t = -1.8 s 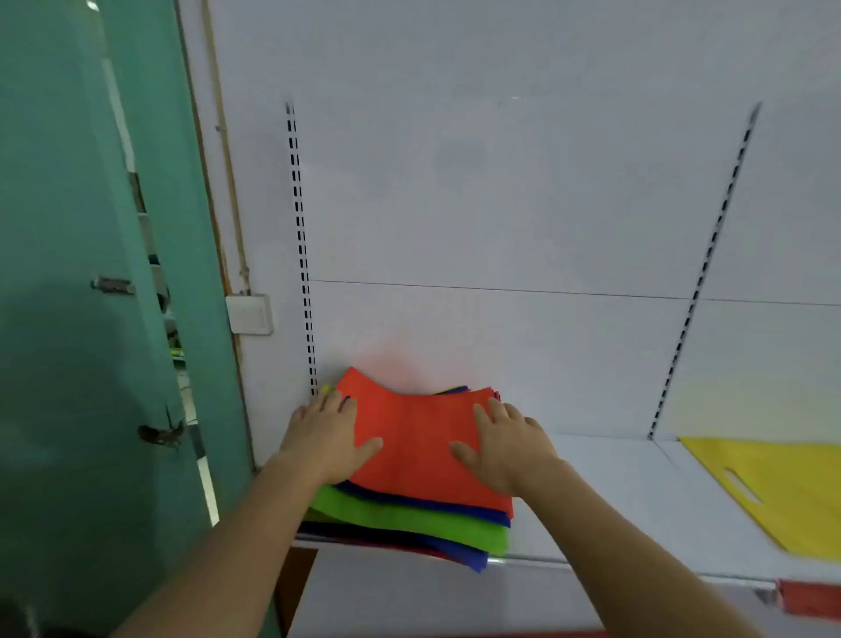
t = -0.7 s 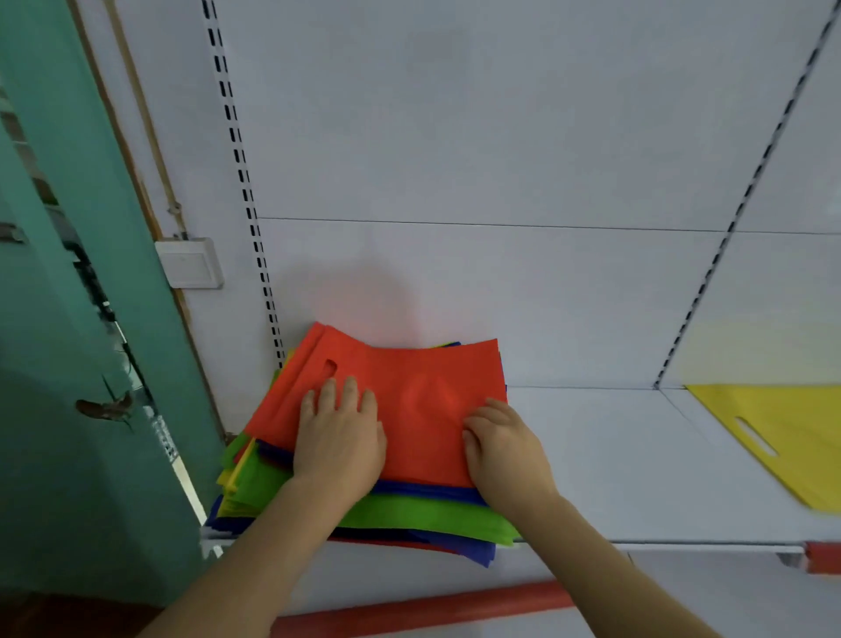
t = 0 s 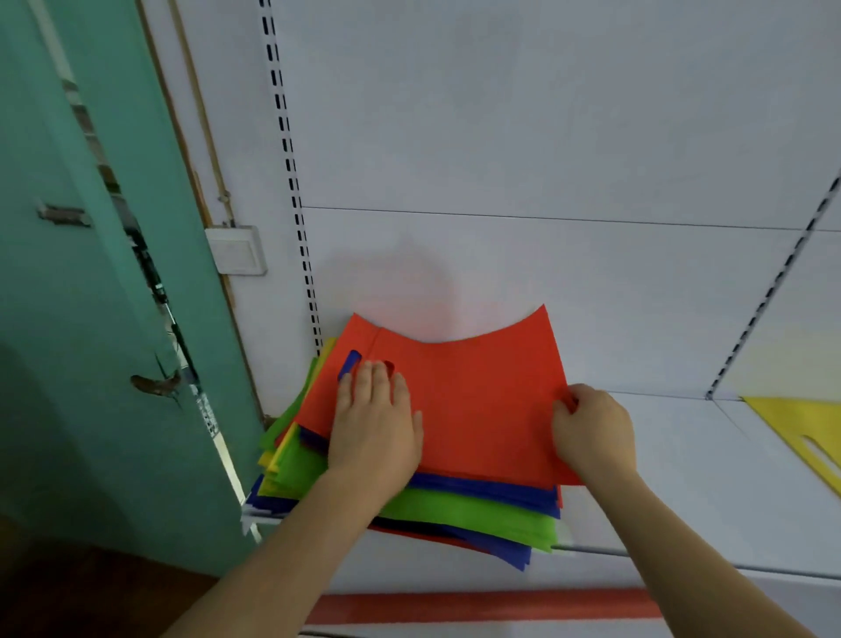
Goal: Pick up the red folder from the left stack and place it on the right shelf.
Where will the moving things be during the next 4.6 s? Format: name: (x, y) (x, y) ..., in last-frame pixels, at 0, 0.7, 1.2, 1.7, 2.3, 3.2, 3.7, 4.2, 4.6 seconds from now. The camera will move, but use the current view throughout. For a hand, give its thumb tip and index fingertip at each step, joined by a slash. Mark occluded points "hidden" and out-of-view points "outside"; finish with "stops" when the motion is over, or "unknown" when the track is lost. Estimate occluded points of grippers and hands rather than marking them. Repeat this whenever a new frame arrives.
red bags with cut-out handle: (453, 405) (442, 403) (427, 405) (432, 412) (502, 351) (659, 350) outside outside hidden
left hand: (420, 411)/(393, 368) (319, 366)/(326, 359) (361, 367)/(345, 376) (369, 382)/(368, 381) (430, 324)/(437, 315) (575, 322)/(556, 315) (665, 307)/(667, 323) outside outside
right hand: (565, 409)/(565, 394) (541, 409)/(543, 412) (528, 417)/(524, 424) (518, 417)/(522, 432) (567, 376)/(588, 371) (649, 408)/(640, 386) outside unknown

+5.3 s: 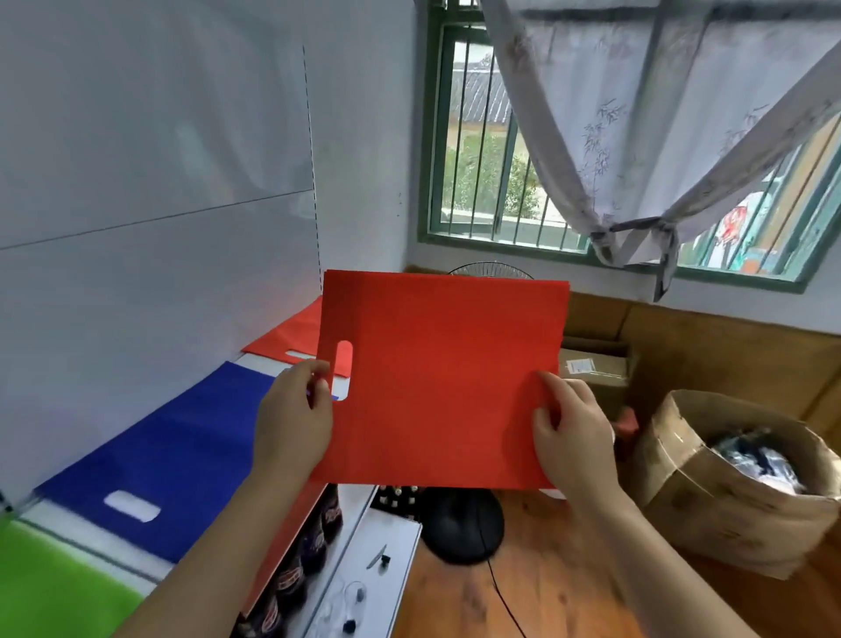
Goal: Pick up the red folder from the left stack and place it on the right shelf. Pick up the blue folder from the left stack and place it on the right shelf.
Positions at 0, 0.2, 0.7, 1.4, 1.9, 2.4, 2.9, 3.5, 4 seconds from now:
red bags with cut-out handle: (440, 379) (422, 348) (386, 315) (355, 314) (355, 315) (365, 310) (365, 310) hidden hidden
left hand: (318, 384)/(327, 370) (322, 358)/(328, 346) (312, 342)/(315, 339) (290, 359)/(295, 366) (297, 370)/(292, 380) (299, 358)/(273, 368) (261, 429)/(187, 459) unknown
right hand: (543, 412)/(542, 378) (512, 366)/(506, 342) (440, 306)/(427, 296) (371, 308)/(357, 304) (358, 325)/(352, 315) (355, 316)/(343, 302) (306, 385)/(268, 358) outside unknown

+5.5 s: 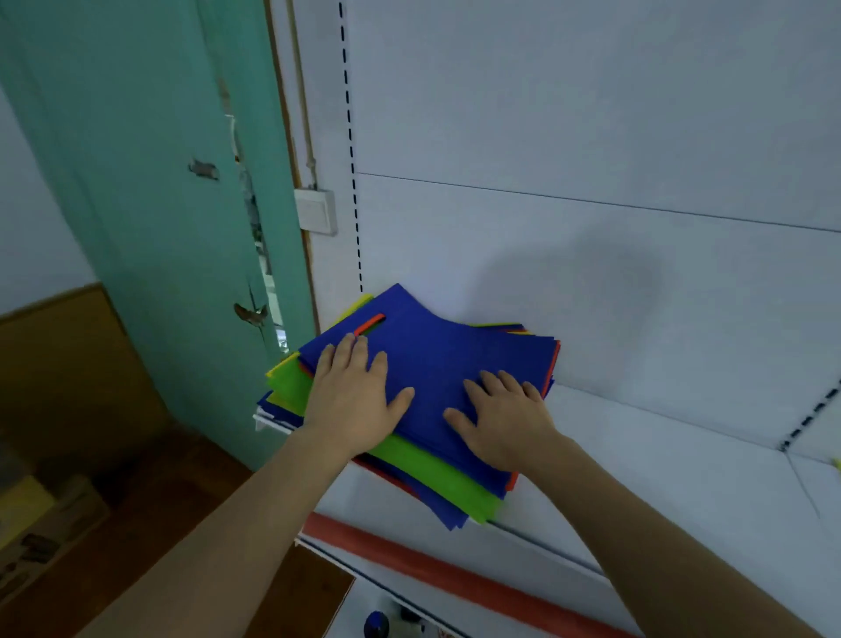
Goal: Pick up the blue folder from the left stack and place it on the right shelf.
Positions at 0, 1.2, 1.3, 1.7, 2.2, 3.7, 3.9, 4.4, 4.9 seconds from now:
blue bags with cut-out handle: (434, 368) (463, 385) (468, 387) (492, 396) (503, 364) hidden hidden hidden hidden
left hand: (412, 389)/(380, 352) (410, 407)/(417, 355) (414, 414)/(430, 357) (412, 357)/(392, 333) (427, 318)/(427, 344) outside unknown
right hand: (451, 408)/(469, 378) (552, 428)/(551, 437) (563, 430)/(556, 433) (600, 443)/(592, 446) (625, 423)/(630, 408) unknown

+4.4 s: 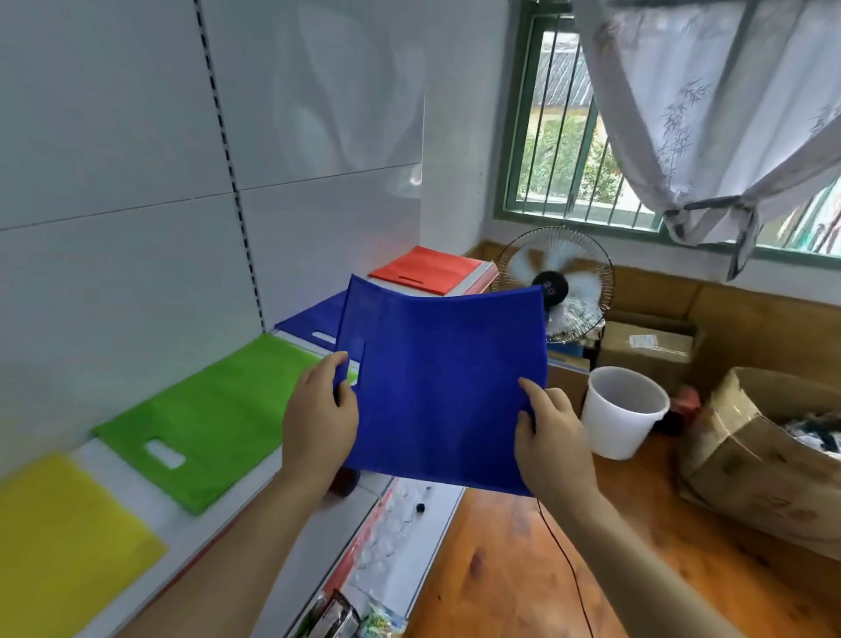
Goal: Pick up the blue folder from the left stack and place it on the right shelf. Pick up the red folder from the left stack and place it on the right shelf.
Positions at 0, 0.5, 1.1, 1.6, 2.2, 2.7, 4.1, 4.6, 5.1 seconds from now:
blue bags with cut-out handle: (440, 388) (441, 314) (374, 317) (363, 320) (364, 309) stops
left hand: (342, 386)/(342, 359) (365, 335)/(359, 320) (322, 343)/(308, 335) (328, 349)/(323, 358) (332, 342)/(308, 344) (312, 373)/(255, 381) unknown
right hand: (529, 413)/(526, 384) (512, 317)/(504, 298) (423, 294)/(410, 281) (398, 302)/(388, 295) (387, 302)/(377, 285) (349, 344)/(326, 321) unknown

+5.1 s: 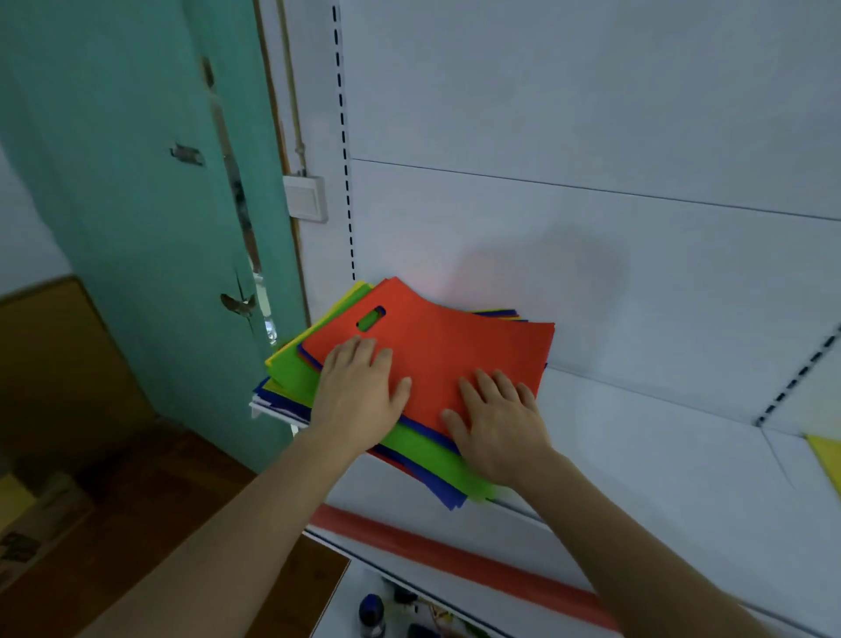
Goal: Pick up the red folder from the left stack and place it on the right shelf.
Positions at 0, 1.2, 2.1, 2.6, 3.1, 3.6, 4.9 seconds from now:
red bags with cut-out handle: (434, 353) (484, 381) (561, 352) (725, 467) outside hidden hidden
left hand: (408, 380)/(386, 352) (424, 389)/(415, 355) (431, 324)/(439, 325) (555, 374)/(572, 383) outside unknown
right hand: (446, 411)/(463, 378) (547, 414)/(542, 420) (666, 397)/(670, 399) outside unknown

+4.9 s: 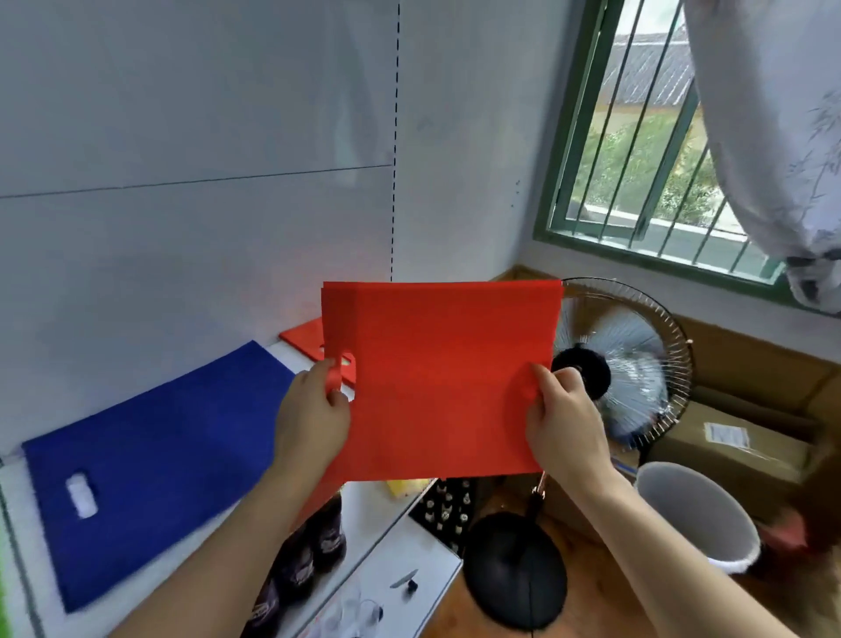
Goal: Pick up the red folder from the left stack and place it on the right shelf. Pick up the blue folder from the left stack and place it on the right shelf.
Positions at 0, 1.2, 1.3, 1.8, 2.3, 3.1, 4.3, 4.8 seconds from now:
red bags with cut-out handle: (440, 379) (334, 381) (334, 379) (350, 346) (350, 346) hidden hidden hidden
left hand: (332, 390)/(334, 361) (328, 363)/(324, 376) (333, 351)/(324, 374) (280, 395)/(219, 398) outside unknown
right hand: (541, 406)/(536, 372) (426, 320)/(428, 324) (428, 319)/(428, 324) (355, 349)/(345, 329) outside/(33, 575) unknown

